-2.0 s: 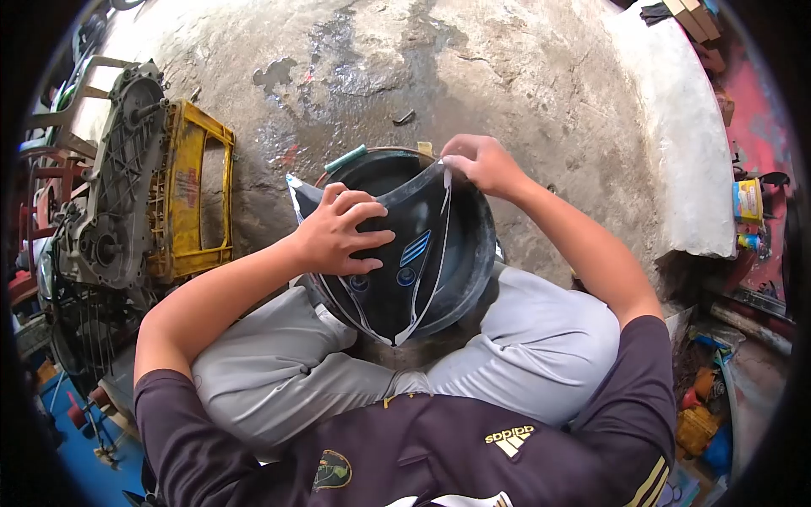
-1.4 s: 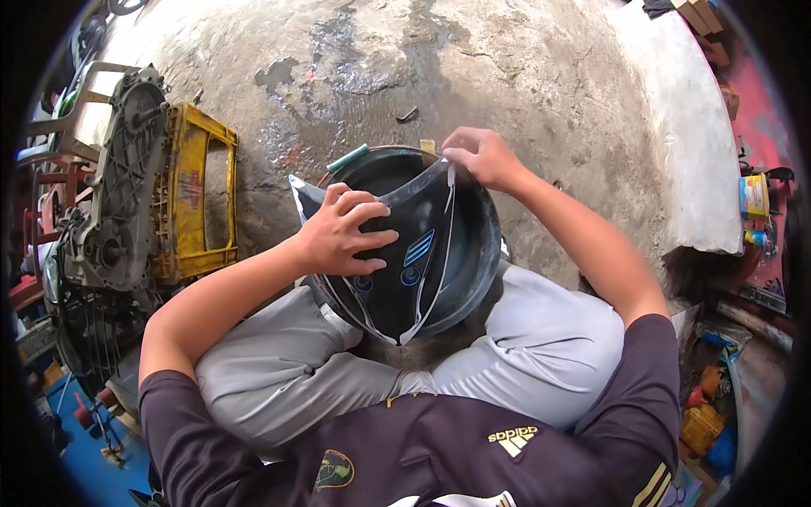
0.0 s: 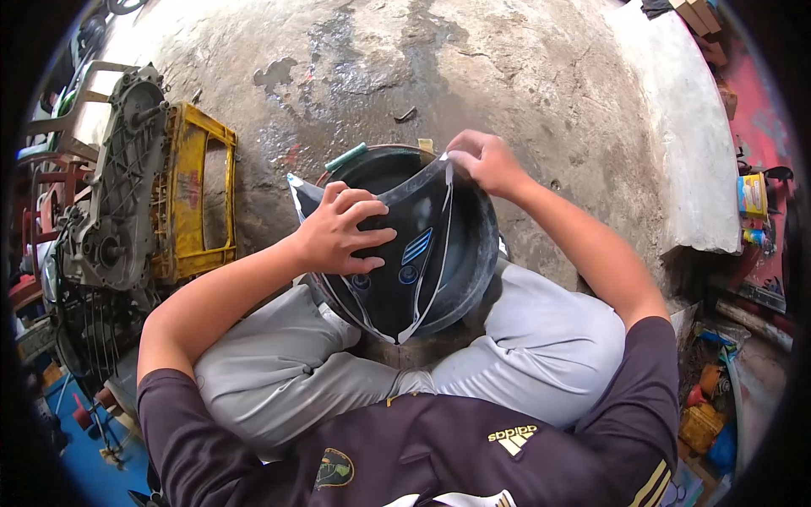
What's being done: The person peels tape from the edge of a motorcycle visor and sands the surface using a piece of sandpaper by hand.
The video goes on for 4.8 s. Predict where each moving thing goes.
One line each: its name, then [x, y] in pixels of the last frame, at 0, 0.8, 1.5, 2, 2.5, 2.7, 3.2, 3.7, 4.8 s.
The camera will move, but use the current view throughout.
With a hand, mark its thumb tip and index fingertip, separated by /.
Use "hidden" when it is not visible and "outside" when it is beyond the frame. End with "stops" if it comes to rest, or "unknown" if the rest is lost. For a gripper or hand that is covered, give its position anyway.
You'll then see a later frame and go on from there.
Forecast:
small piece of sandpaper: [449, 156] [454, 149] [454, 155] [446, 160] [441, 160] [455, 146] [442, 145] [486, 122] [434, 156]
left hand: [375, 261]/[390, 240] [403, 258]/[422, 229] [399, 248]/[419, 227] [401, 249]/[419, 230] [406, 245]/[415, 228] [407, 244]/[414, 227] [408, 243]/[413, 227] [405, 258]/[419, 228] [352, 217]/[347, 159]
right hand: [453, 155]/[453, 153] [455, 150]/[456, 146] [455, 158]/[457, 155] [448, 164]/[450, 159] [446, 159]/[446, 157] [452, 151]/[451, 151] [442, 148]/[443, 149] [483, 124]/[484, 123] [429, 161]/[431, 152]

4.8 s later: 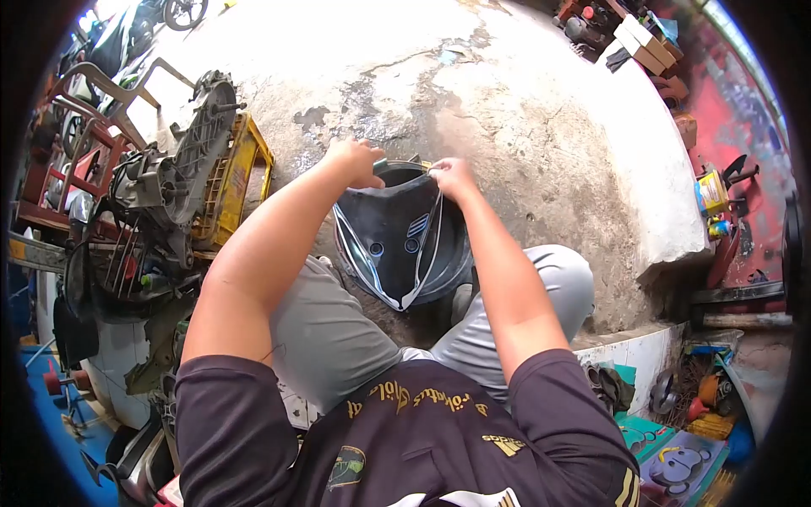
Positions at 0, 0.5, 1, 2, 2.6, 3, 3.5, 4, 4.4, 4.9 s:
small piece of sandpaper: [432, 171] [422, 178] [400, 183] [430, 178] [409, 184] [406, 185] [422, 178] [412, 178] stops
left hand: [378, 194]/[377, 161] [369, 192]/[366, 140] [375, 195]/[378, 151] [372, 198]/[399, 151] [373, 201]/[410, 162] [373, 200]/[401, 161] [375, 200]/[403, 159] [377, 200]/[392, 159] [378, 200]/[389, 160] unknown
right hand: [429, 173]/[431, 169] [419, 180]/[426, 176] [401, 183]/[408, 183] [424, 181]/[426, 182] [411, 184]/[415, 184] [409, 184]/[412, 185] [419, 179]/[423, 181] stops

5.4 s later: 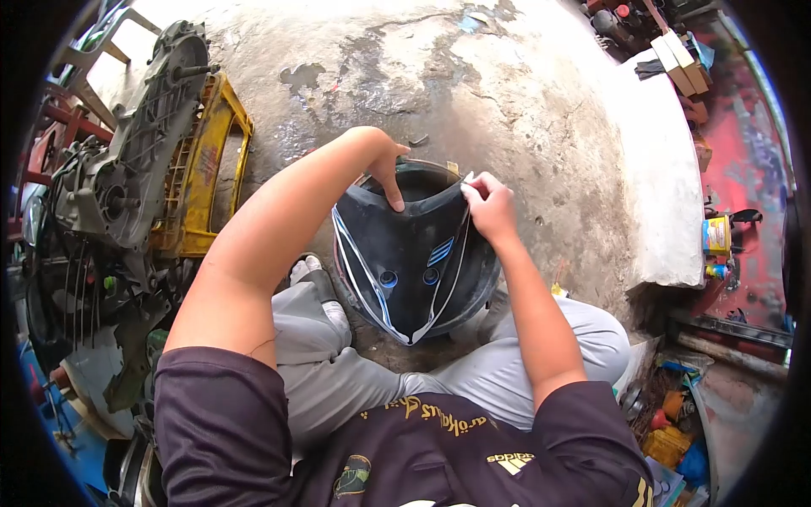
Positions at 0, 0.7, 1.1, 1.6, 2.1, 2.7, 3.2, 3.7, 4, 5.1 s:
small piece of sandpaper: [465, 185] [409, 210] [404, 209] [433, 193] [461, 187] [436, 199] [465, 193] [460, 192] [468, 192] [446, 212]
left hand: [391, 212]/[401, 150] [383, 209]/[391, 137] [384, 210]/[395, 144] [385, 211]/[395, 145] [385, 209]/[394, 145] [401, 210]/[416, 143] [412, 211]/[426, 143] [412, 211]/[431, 141] [412, 209]/[431, 141] [397, 216]/[427, 150]
right hand: [458, 188]/[461, 191] [418, 211]/[422, 209] [416, 209]/[418, 207] [435, 194]/[437, 193] [452, 187]/[453, 189] [445, 200]/[447, 197] [462, 196]/[466, 194] [463, 193]/[467, 190] [465, 192]/[469, 190] [445, 218]/[450, 215]

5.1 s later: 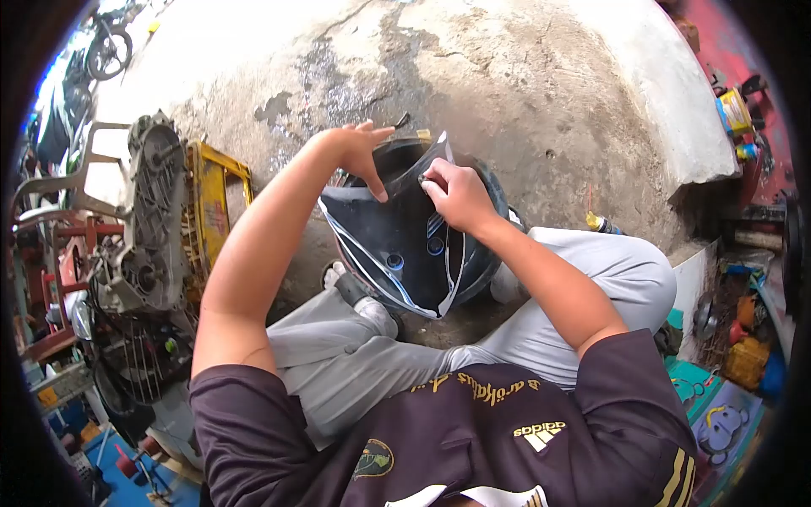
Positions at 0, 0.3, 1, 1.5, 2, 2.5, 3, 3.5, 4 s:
small piece of sandpaper: [423, 180] [409, 188] [400, 214] [385, 179] [418, 260] [416, 258] [398, 207] [409, 196] [435, 189]
left hand: [379, 200]/[391, 129] [374, 202]/[383, 128] [377, 202]/[370, 134] [381, 201]/[369, 125] stops
right hand: [424, 186]/[429, 181] [413, 199]/[413, 194] [405, 221]/[403, 216] [387, 184]/[394, 182] [418, 263]/[423, 263] [419, 266]/[419, 260] [402, 221]/[403, 217] [412, 207]/[414, 203] [434, 195]/[436, 192]

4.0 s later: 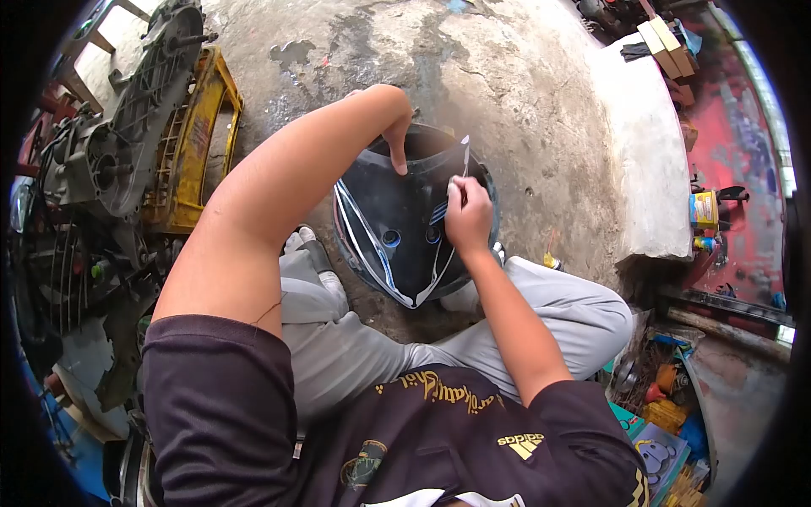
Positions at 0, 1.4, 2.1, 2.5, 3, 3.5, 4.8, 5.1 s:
small piece of sandpaper: [452, 183] [465, 150] [440, 155] [443, 157] [464, 140] [479, 113] [474, 138] [459, 146]
left hand: [392, 174]/[396, 115] [393, 174]/[408, 112] [392, 176]/[416, 118] [391, 176]/[416, 117] [392, 174]/[418, 119] [389, 174]/[423, 119] [408, 221]/[435, 200] [408, 220]/[436, 200]
right hand: [450, 188]/[451, 186] [463, 156]/[463, 152] [445, 156]/[445, 151] [448, 158]/[447, 154] [464, 140]/[462, 139] [478, 114]/[478, 116] [471, 149]/[469, 141] [463, 154]/[461, 147]

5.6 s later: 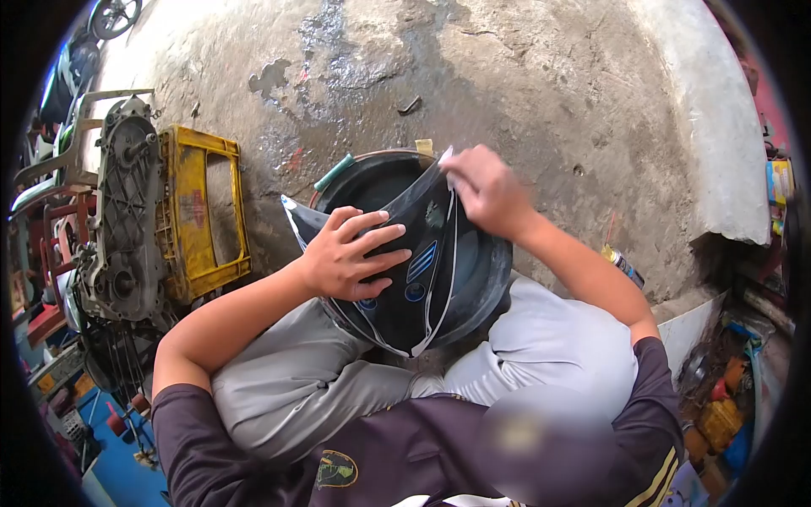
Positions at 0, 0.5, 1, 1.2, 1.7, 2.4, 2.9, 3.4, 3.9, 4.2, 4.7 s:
small piece of sandpaper: [446, 170] [452, 158] [440, 181] [457, 154] [442, 176] [437, 178] [442, 159] [440, 164] stops
right hand: [456, 176]/[449, 166] [455, 170]/[450, 163] [454, 179]/[447, 174] [465, 162]/[458, 157] [455, 177]/[448, 173] [447, 179]/[442, 174] [451, 163]/[443, 159] [450, 168]/[441, 164] [452, 169]/[443, 167] [452, 166]/[445, 164] [447, 170]/[440, 167]

